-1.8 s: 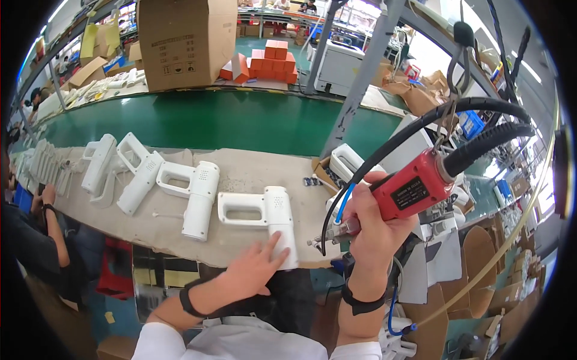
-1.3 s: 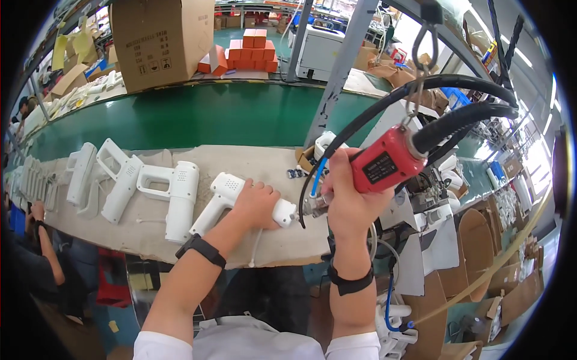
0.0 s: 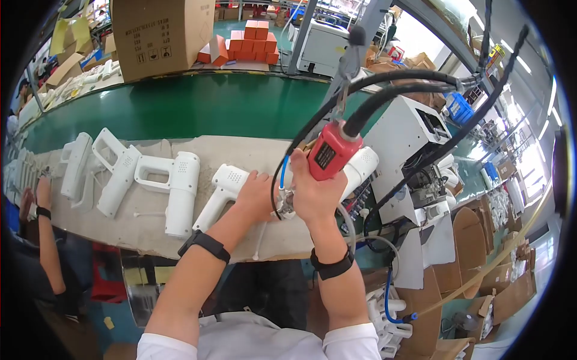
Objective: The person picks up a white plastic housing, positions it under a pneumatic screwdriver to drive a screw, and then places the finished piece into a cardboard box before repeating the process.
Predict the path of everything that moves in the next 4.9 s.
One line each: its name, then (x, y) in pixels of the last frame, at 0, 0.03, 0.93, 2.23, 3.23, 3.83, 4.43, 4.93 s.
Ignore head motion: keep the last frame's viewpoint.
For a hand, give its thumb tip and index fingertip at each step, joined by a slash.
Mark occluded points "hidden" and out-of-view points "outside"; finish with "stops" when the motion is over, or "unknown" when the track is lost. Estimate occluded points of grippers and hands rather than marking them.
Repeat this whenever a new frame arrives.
red pneumatic screwdriver: (329, 155) (327, 156) (324, 115) (324, 129) (283, 114) (239, 136) (264, 139) (350, 144)
white plastic housing: (236, 187) (234, 187) (266, 207) (261, 201) (263, 204) (266, 209) (260, 209) (248, 174)
left hand: (280, 216)/(279, 186) (280, 216)/(280, 183) (267, 224)/(252, 192) (258, 214)/(229, 180) (257, 214)/(237, 186) (257, 223)/(245, 189) (256, 220)/(238, 185) (242, 202)/(216, 174)
right hand: (299, 151)/(305, 154) (294, 152)/(300, 155) (281, 111)/(289, 116) (272, 124)/(277, 128) (239, 113)/(244, 115) (211, 140)/(217, 148) (231, 140)/(237, 147) (286, 138)/(289, 137)

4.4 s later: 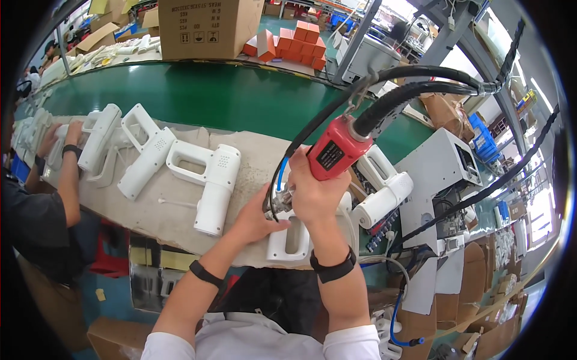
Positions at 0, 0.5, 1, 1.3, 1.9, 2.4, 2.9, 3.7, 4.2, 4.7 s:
red pneumatic screwdriver: (334, 153) (429, 182) (357, 180) (410, 187) (299, 188) (350, 148) (350, 148) (350, 148) (394, 151) (377, 142)
white plastic housing: (296, 216) (288, 178) (285, 180) (286, 177) (318, 169) (259, 249) (333, 339) hidden hidden hidden
white plastic housing: (215, 183) (215, 183) (215, 183) (215, 183) (215, 183) (215, 183) (215, 183) (251, 202) (238, 201) (237, 201)
left hand: (291, 226)/(276, 187) (277, 206)/(254, 172) (277, 204)/(255, 171) (277, 202)/(254, 170) (278, 194)/(256, 167) (231, 275)/(216, 228) (197, 230)/(190, 196) (238, 235)/(251, 200) (275, 219)/(271, 191) (290, 223)/(279, 195)
right hand: (299, 148)/(302, 155) (373, 164)/(374, 162) (323, 176)/(327, 180) (341, 176)/(349, 172) (265, 185)/(273, 181) (339, 241)/(373, 218) (363, 358)/(360, 343) (327, 293)/(370, 250) (356, 151)/(369, 135) (339, 131)/(339, 135)

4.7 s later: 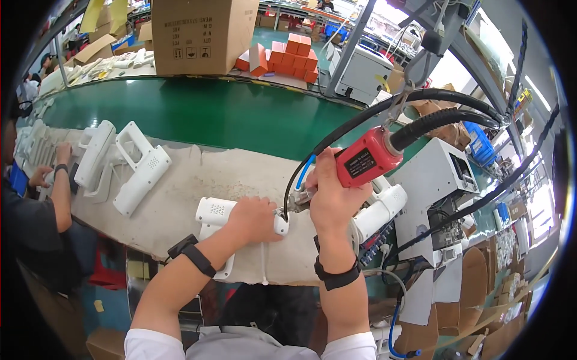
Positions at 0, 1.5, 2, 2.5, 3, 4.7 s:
red pneumatic screwdriver: (362, 162) (374, 155) (304, 142) (353, 157) (329, 173) (252, 160)
white plastic housing: (229, 219) (254, 228) (263, 228) (266, 222) (265, 223) (258, 228)
left hand: (281, 240)/(271, 212) (254, 249)/(243, 214) (266, 252)/(251, 212) (272, 241)/(257, 207) (267, 239)/(253, 199) (268, 242)/(262, 209)
right hand: (324, 151)/(324, 154) (319, 142)/(321, 148) (273, 138)/(277, 153) (305, 149)/(308, 156) (287, 160)/(294, 167) (225, 157)/(234, 168)

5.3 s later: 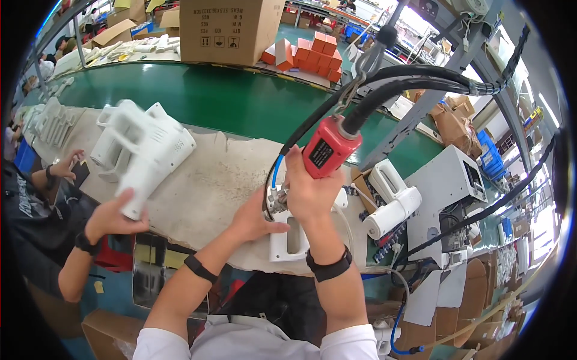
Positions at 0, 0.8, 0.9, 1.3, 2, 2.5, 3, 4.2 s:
red pneumatic screwdriver: (326, 151) (379, 186) (358, 187) (385, 180) (345, 181) (379, 179) (411, 185) (379, 131)
white plastic housing: (296, 216) (304, 204) (302, 206) (291, 201) (284, 195) (306, 215) (306, 215) (295, 210)
left hand: (287, 229)/(275, 190) (285, 217)/(269, 180) (285, 218)/(269, 180) (285, 216)/(269, 180) (282, 212)/(270, 182) (275, 245)/(283, 238) (281, 236)/(284, 231) (271, 230)/(258, 210)
right hand: (291, 145)/(292, 161) (343, 189)/(344, 193) (335, 189)/(337, 194) (338, 195)/(344, 194) (302, 193)/(303, 195) (342, 188)/(340, 186) (361, 194)/(362, 186) (372, 153)/(382, 135)

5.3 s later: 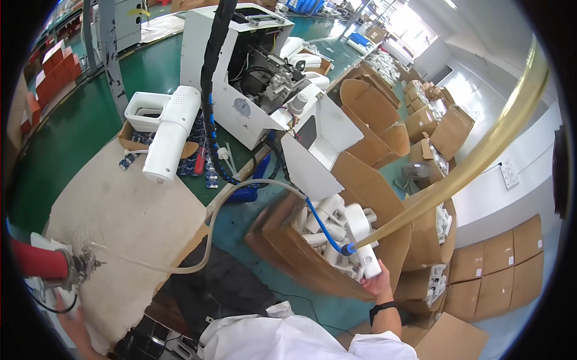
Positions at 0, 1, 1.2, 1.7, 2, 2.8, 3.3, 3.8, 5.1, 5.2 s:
red pneumatic screwdriver: (41, 263) (128, 91) (146, 98) (125, 124) (131, 121) (134, 117) (107, 106) (134, 91) (148, 105) (134, 128)
white plastic housing: (52, 252) (88, 285) (89, 283) (88, 282) (89, 283) (92, 275) (97, 266) (102, 256) stops
left hand: (73, 312)/(56, 295) (123, 260)/(100, 239) (126, 254)/(104, 239) (127, 252)/(104, 233) (125, 248)/(102, 233) (117, 283)/(88, 257) (127, 271)/(98, 249) (128, 263)/(101, 241) (126, 256)/(100, 236) (124, 257)/(101, 239)
right hand: (382, 259)/(366, 260) (25, 162)/(34, 143) (33, 169)/(38, 165) (38, 182)/(44, 185) (33, 182)/(39, 186) (31, 199)/(36, 201) unknown

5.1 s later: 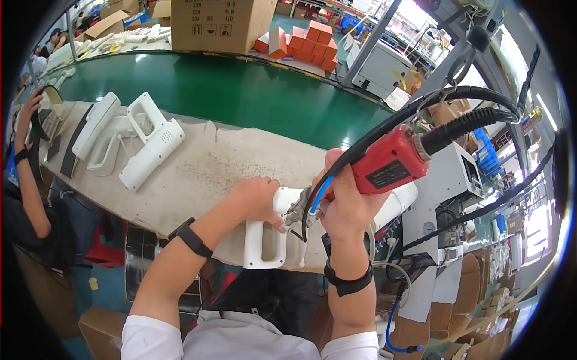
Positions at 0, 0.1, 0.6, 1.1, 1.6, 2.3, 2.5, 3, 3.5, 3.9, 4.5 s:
red pneumatic screwdriver: (383, 166) (359, 166) (428, 162) (340, 124) (367, 141) (328, 153) (388, 155) (343, 159) (413, 192) (385, 189) (323, 174)
white plastic housing: (281, 209) (280, 209) (279, 208) (284, 217) (287, 207) (288, 209) (288, 206) (293, 209) (292, 177) (291, 178) (278, 174)
left hand: (278, 226)/(272, 192) (277, 224)/(271, 194) (266, 221)/(247, 184) (274, 227)/(259, 191) (276, 216)/(255, 184) (279, 229)/(260, 185) (276, 229)/(256, 182) (285, 233)/(262, 187) (280, 204)/(262, 167) (279, 204)/(262, 168) (279, 201)/(267, 170)
right hand: (331, 157)/(336, 152) (321, 159)/(324, 156) (375, 135)/(370, 130) (298, 118)/(293, 123) (302, 126)/(305, 129) (282, 146)/(286, 149) (322, 139)/(326, 145) (303, 151)/(302, 153) (369, 175)/(372, 175) (346, 177)/(347, 178) (283, 172)/(285, 174)

